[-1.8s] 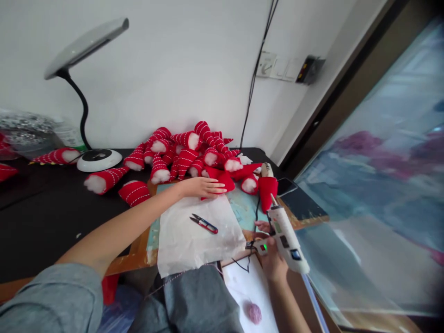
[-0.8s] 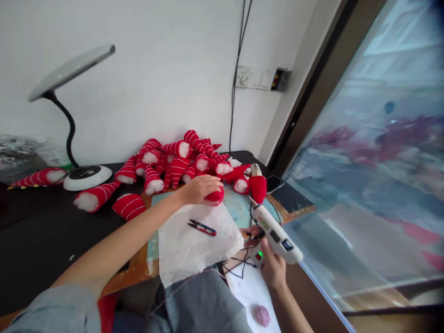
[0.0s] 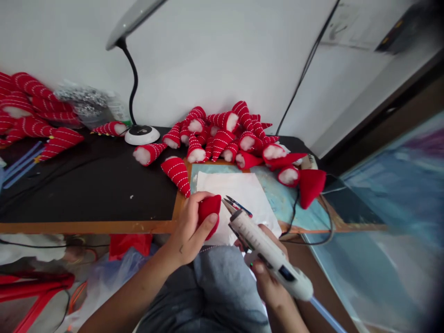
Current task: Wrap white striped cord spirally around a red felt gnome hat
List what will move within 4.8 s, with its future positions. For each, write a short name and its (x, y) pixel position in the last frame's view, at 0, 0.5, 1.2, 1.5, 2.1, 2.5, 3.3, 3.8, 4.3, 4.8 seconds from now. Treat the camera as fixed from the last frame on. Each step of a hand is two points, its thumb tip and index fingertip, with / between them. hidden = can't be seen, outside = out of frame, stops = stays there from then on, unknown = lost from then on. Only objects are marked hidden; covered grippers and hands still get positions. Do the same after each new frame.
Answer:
white hot glue gun: (267, 253) (263, 252) (261, 251) (263, 249) (263, 251) (259, 253) (260, 254) (269, 276) (262, 271) (262, 271)
red felt gnome hat: (209, 215) (208, 219) (208, 221) (208, 221) (207, 220) (207, 221) (207, 223) (181, 203) (170, 198) (167, 198)
left hand: (212, 213)/(211, 196) (209, 216)/(209, 199) (209, 214)/(207, 198) (208, 215)/(207, 199) (207, 213)/(205, 200) (209, 213)/(207, 199) (212, 217)/(207, 201) (195, 211)/(197, 218) (191, 210)/(193, 225) (188, 210)/(189, 224)
right hand: (254, 264)/(242, 252) (253, 263)/(240, 257) (250, 260)/(242, 259) (250, 258)/(242, 257) (250, 257)/(244, 259) (248, 258)/(248, 266) (244, 259)/(246, 263) (260, 289)/(251, 281) (252, 282)/(251, 280) (252, 284)/(250, 281)

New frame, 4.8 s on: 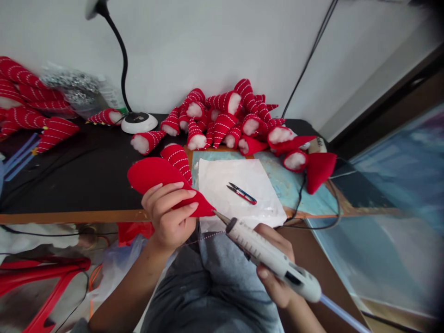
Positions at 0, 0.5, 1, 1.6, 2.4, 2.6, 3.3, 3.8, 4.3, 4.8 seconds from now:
white hot glue gun: (268, 257) (265, 257) (263, 217) (267, 179) (270, 182) stops
red felt gnome hat: (165, 185) (165, 187) (177, 199) (194, 248) (248, 257) (246, 270) (192, 263) (206, 310) (209, 289) (224, 243)
red and white striped cord: (207, 237) (207, 237) (207, 237) (212, 236) (215, 236) (207, 239) (187, 246) (168, 272) (159, 237) (191, 221)
left hand: (189, 198)/(190, 212) (193, 197)/(198, 210) (196, 203)/(191, 202) (195, 214)/(190, 210) (197, 248)/(197, 242) (184, 257)/(185, 248) (177, 244)/(179, 240) (144, 212)/(148, 205) (140, 158)/(157, 150) (205, 200)/(196, 160)
right hand: (258, 270)/(255, 266) (254, 265)/(254, 265) (260, 220)/(261, 219) (276, 187)/(273, 178) (244, 254)/(247, 227) (237, 268)/(233, 242) (193, 279)/(194, 260) outside/(208, 313) (220, 316)/(200, 294) (220, 245)/(212, 220)

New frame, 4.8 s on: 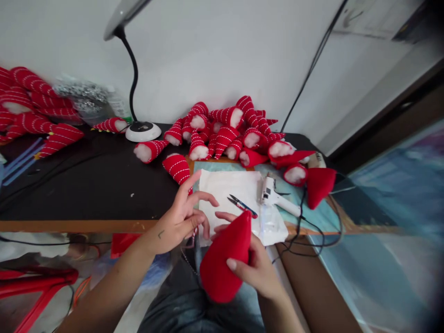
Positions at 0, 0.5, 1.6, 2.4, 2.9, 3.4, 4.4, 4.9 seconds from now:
red felt gnome hat: (226, 261) (232, 277) (225, 252) (224, 271) (224, 269) (227, 267) (226, 268) (230, 280)
red and white striped cord: (194, 236) (201, 274) (194, 257) (229, 230) (229, 228) (226, 228) (222, 229) (220, 235)
left hand: (207, 214)/(199, 172) (208, 240)/(216, 196) (211, 218)/(211, 217) (229, 230)/(224, 229) (232, 227)/(223, 227) (224, 219)/(214, 216) (221, 218)/(216, 217) (233, 252)/(232, 226)
right hand: (221, 263)/(214, 234) (226, 275)/(208, 255) (234, 234)/(227, 219) (237, 234)/(220, 225) (236, 234)/(223, 228) (235, 233)/(222, 232) (230, 235)/(220, 228) (236, 235)/(222, 231)

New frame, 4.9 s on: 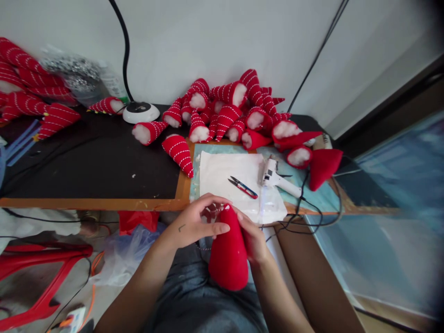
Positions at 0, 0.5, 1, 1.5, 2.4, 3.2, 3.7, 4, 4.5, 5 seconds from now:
red felt gnome hat: (228, 251) (223, 230) (221, 236) (224, 236) (225, 239) (225, 244) (225, 242) (226, 244) (230, 225) (231, 224)
red and white striped cord: (219, 211) (216, 204) (230, 214) (229, 209) (230, 212) (225, 216) (219, 213) (217, 210) (221, 202) (221, 202)
left hand: (231, 226)/(231, 204) (230, 211)/(219, 202) (222, 214)/(226, 217) (220, 206)/(222, 209) (229, 213)/(226, 207) (226, 227)/(220, 209) (223, 223)/(222, 205) (225, 219)/(220, 212) (216, 210)/(212, 208) (213, 209)/(211, 210)
right hand: (235, 211)/(221, 209) (213, 231)/(226, 209) (226, 230)/(222, 215) (228, 230)/(221, 215) (230, 234)/(220, 217) (212, 240)/(221, 219) (230, 221)/(229, 199) (229, 226)/(224, 202) (224, 223)/(232, 208) (224, 223)/(233, 208)

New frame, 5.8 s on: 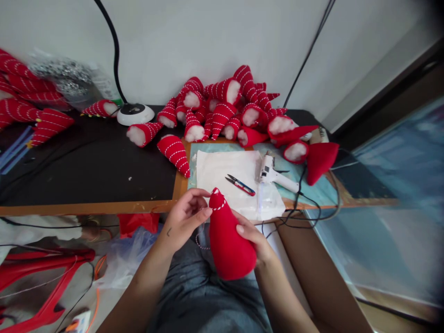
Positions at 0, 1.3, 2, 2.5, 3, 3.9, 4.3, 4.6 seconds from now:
red felt gnome hat: (230, 240) (231, 253) (220, 226) (227, 248) (224, 219) (229, 226) (223, 215) (225, 220)
red and white striped cord: (216, 207) (218, 228) (215, 209) (217, 217) (212, 199) (215, 210) (214, 203) (216, 206)
left hand: (212, 206)/(210, 196) (214, 234)/(224, 226) (219, 214)/(217, 204) (214, 227)/(223, 217) (216, 204)/(213, 199) (215, 220)/(225, 207) (218, 210)/(214, 204) (218, 216)/(217, 206)
right hand: (236, 226)/(219, 214) (241, 246)/(215, 231) (214, 243)/(221, 211) (242, 242)/(205, 238) (223, 236)/(231, 207) (240, 214)/(215, 223) (214, 240)/(235, 202) (232, 231)/(227, 208)

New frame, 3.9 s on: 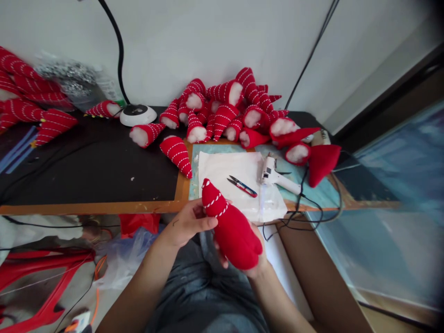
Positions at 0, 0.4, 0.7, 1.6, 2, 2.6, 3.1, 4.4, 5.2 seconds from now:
red felt gnome hat: (232, 228) (226, 216) (227, 222) (225, 216) (235, 218) (233, 209) (243, 209) (243, 194) (242, 191)
red and white striped cord: (218, 211) (217, 204) (219, 207) (218, 203) (231, 204) (231, 200) (239, 202) (239, 184) (241, 186)
left hand: (218, 221)/(227, 208) (221, 211)/(217, 206) (221, 217)/(220, 207) (225, 215)/(217, 206) (230, 219)/(226, 206) (233, 208)/(227, 204) (237, 217)/(232, 203) (239, 196)/(233, 188) (227, 196)/(223, 188)
right hand: (243, 215)/(217, 224) (217, 241)/(238, 204) (235, 232)/(229, 209) (220, 240)/(236, 201) (246, 227)/(233, 209) (231, 232)/(242, 201) (241, 221)/(248, 198) (262, 186)/(241, 177) (253, 197)/(237, 185)

